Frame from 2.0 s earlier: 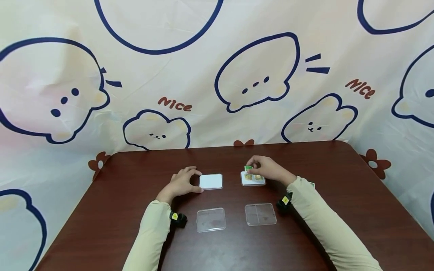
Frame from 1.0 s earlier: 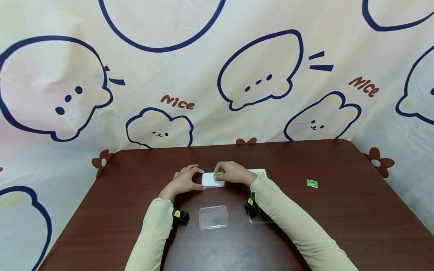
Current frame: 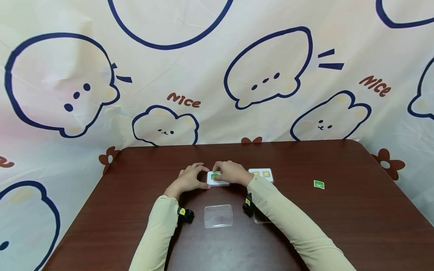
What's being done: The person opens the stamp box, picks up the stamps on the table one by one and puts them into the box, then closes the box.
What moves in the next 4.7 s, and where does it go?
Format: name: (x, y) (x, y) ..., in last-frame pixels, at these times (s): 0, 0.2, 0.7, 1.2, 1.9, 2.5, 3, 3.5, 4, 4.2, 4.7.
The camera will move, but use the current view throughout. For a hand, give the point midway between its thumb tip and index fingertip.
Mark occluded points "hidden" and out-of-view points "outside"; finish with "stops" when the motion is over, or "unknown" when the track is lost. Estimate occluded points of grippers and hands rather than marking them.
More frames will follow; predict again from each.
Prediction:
green stamp: (319, 184) (319, 184) (319, 184) (319, 184) (319, 184) (320, 183) (319, 184) (319, 184) (317, 183) (311, 181) (294, 176)
right hand: (209, 176) (214, 173) (244, 168) (280, 166) (307, 178) (313, 183) (313, 185) (313, 186) (312, 184) (307, 182) (290, 176)

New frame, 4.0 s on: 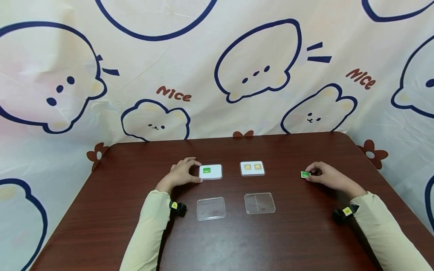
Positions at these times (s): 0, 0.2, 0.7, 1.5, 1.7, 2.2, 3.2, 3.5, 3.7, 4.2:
green stamp: (306, 175) (301, 173) (284, 168) (247, 164) (237, 165) (224, 167) (215, 170) stops
right hand: (301, 176) (297, 174) (280, 169) (243, 164) (234, 166) (219, 168) (211, 171) (211, 170) (211, 170) (213, 176)

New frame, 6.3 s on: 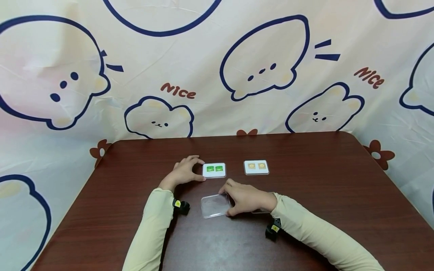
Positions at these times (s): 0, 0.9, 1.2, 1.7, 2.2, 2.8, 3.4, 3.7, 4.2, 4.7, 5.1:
clear plastic lid: (216, 205) (216, 178) (215, 175) (214, 170) (213, 170) (213, 169) (213, 169) (213, 169) (213, 168) (219, 166) (219, 166)
right hand: (218, 204) (218, 178) (218, 174) (216, 170) (215, 170) (214, 168) (214, 168) (215, 168) (218, 166) (239, 169) (257, 190)

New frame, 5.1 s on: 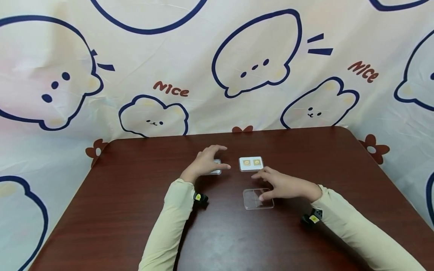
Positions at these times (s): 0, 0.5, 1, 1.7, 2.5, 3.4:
clear plastic lid: (258, 199) (259, 199) (257, 198) (256, 185) (251, 165) hidden
left hand: (224, 157) (239, 160) (239, 162) (237, 164) unknown
right hand: (251, 187) (260, 198) (260, 198) (259, 185) (253, 164) unknown

